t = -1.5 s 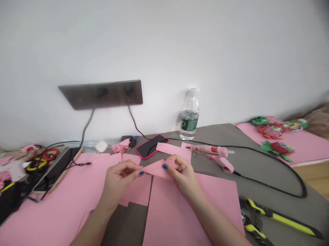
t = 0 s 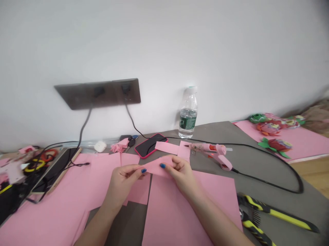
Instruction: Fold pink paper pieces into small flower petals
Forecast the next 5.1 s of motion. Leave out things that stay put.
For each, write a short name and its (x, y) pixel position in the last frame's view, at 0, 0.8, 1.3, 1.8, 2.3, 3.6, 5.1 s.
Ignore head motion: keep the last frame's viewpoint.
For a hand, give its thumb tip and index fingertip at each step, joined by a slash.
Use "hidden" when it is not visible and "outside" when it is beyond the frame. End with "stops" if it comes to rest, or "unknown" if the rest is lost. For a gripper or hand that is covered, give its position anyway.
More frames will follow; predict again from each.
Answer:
folded pink paper square: (156, 167) (155, 167) (156, 170) (156, 170) (153, 171) (155, 188) (155, 186)
left hand: (146, 168)/(147, 168) (144, 166)/(148, 162) (145, 167)/(148, 164) (144, 168)/(147, 164) (141, 169)/(141, 178) (152, 185)/(149, 198) (154, 176)/(147, 191)
right hand: (161, 163)/(159, 164) (160, 163)/(158, 163) (159, 164)/(157, 165) (160, 164)/(157, 165) (158, 165)/(156, 167) (152, 179)/(152, 185) (155, 169)/(160, 181)

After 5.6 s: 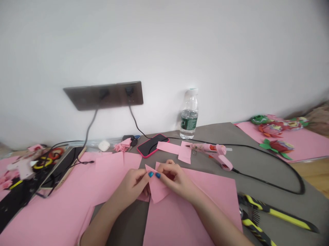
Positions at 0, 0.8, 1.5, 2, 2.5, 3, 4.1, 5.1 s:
folded pink paper square: (157, 186) (161, 197) (147, 182) (154, 170) (151, 166) (153, 166) (152, 167) (154, 180)
left hand: (154, 172)/(147, 189) (156, 174)/(147, 186) (136, 159)/(129, 172) (148, 169)/(147, 172) (142, 163)/(140, 149) (147, 167)/(148, 163) (148, 166)/(147, 167) (153, 173)/(152, 178)
right hand: (156, 171)/(162, 183) (156, 177)/(162, 185) (159, 172)/(166, 181) (162, 161)/(165, 169) (163, 161)/(167, 170) (163, 162)/(165, 169) (159, 165)/(162, 169) (159, 165)/(160, 165)

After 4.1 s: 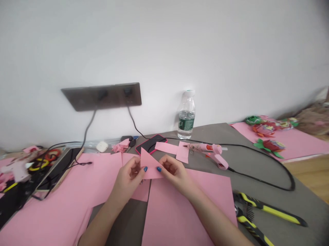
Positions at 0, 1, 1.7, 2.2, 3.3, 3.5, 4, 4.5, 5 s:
folded pink paper square: (151, 167) (152, 180) (153, 193) (157, 182) (156, 178) (155, 178) (151, 174) (151, 168) (158, 180)
left hand: (146, 166)/(145, 167) (151, 173)/(151, 178) (154, 177)/(145, 190) (150, 176)/(151, 194) (150, 172)/(153, 179) (149, 171)/(152, 177) (146, 168)/(146, 170) (144, 165)/(145, 165) (151, 172)/(150, 166)
right hand: (158, 165)/(160, 169) (158, 165)/(158, 165) (157, 170)/(160, 177) (163, 158)/(167, 166) (161, 162)/(166, 168) (160, 163)/(166, 169) (159, 166)/(164, 171) (157, 170)/(164, 176) (158, 169)/(166, 181)

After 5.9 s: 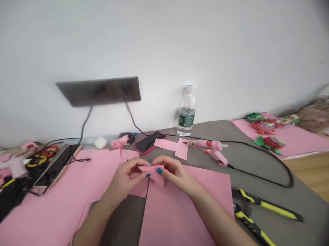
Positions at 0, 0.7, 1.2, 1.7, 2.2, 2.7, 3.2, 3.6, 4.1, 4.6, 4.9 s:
folded pink paper square: (156, 174) (158, 175) (148, 172) (149, 171) (155, 175) (154, 170) (158, 168) (158, 168) (156, 174) (158, 177) (157, 181)
left hand: (150, 170)/(151, 169) (150, 177)/(154, 168) (145, 161)/(139, 170) (140, 158)/(143, 157) (146, 165)/(149, 164) (140, 160)/(145, 155) (138, 161)/(140, 155) (140, 165)/(140, 156) (139, 163)/(140, 166) (139, 171)/(145, 175) (141, 169)/(147, 171)
right hand: (157, 167)/(152, 167) (160, 161)/(160, 161) (155, 173)/(152, 163) (156, 167)/(151, 163) (157, 162)/(158, 164) (159, 160)/(159, 161) (162, 158)/(162, 158) (162, 158)/(162, 157) (161, 160)/(160, 160) (163, 163)/(160, 168) (155, 168)/(155, 169)

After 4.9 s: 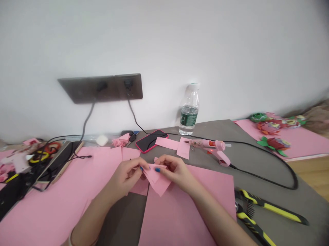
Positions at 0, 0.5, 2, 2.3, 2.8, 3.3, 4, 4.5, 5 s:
folded pink paper square: (158, 180) (159, 181) (159, 176) (159, 172) (160, 172) (159, 171) (161, 165) (161, 167) (161, 172)
left hand: (142, 167)/(148, 169) (145, 164)/(148, 165) (154, 170)/(158, 165) (156, 172)/(161, 167) (159, 175)/(163, 175) (155, 169)/(157, 179) (159, 172)/(164, 179) (157, 170)/(157, 181) (155, 171)/(150, 183)
right hand: (156, 167)/(156, 167) (158, 168)/(159, 171) (158, 162)/(162, 170) (161, 160)/(164, 168) (161, 159)/(166, 165) (160, 162)/(166, 169) (159, 162)/(164, 170) (158, 163)/(163, 170) (155, 169)/(160, 174)

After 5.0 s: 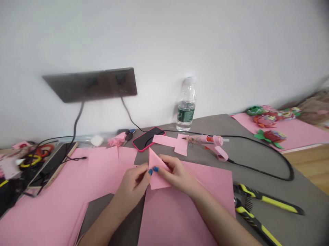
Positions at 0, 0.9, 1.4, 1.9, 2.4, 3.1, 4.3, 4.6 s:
folded pink paper square: (158, 172) (163, 186) (162, 187) (164, 189) (162, 192) (159, 199) (157, 209) (157, 208)
left hand: (152, 170)/(147, 183) (153, 180)/(143, 188) (153, 179)/(142, 186) (154, 182)/(143, 189) (154, 173)/(148, 185) (153, 174)/(142, 185) (154, 179)/(139, 188) (154, 182)/(140, 189)
right hand: (152, 168)/(157, 173) (158, 160)/(160, 167) (157, 162)/(166, 173) (157, 161)/(170, 171) (155, 163)/(165, 176) (160, 157)/(162, 171) (158, 169)/(159, 175) (158, 170)/(164, 177)

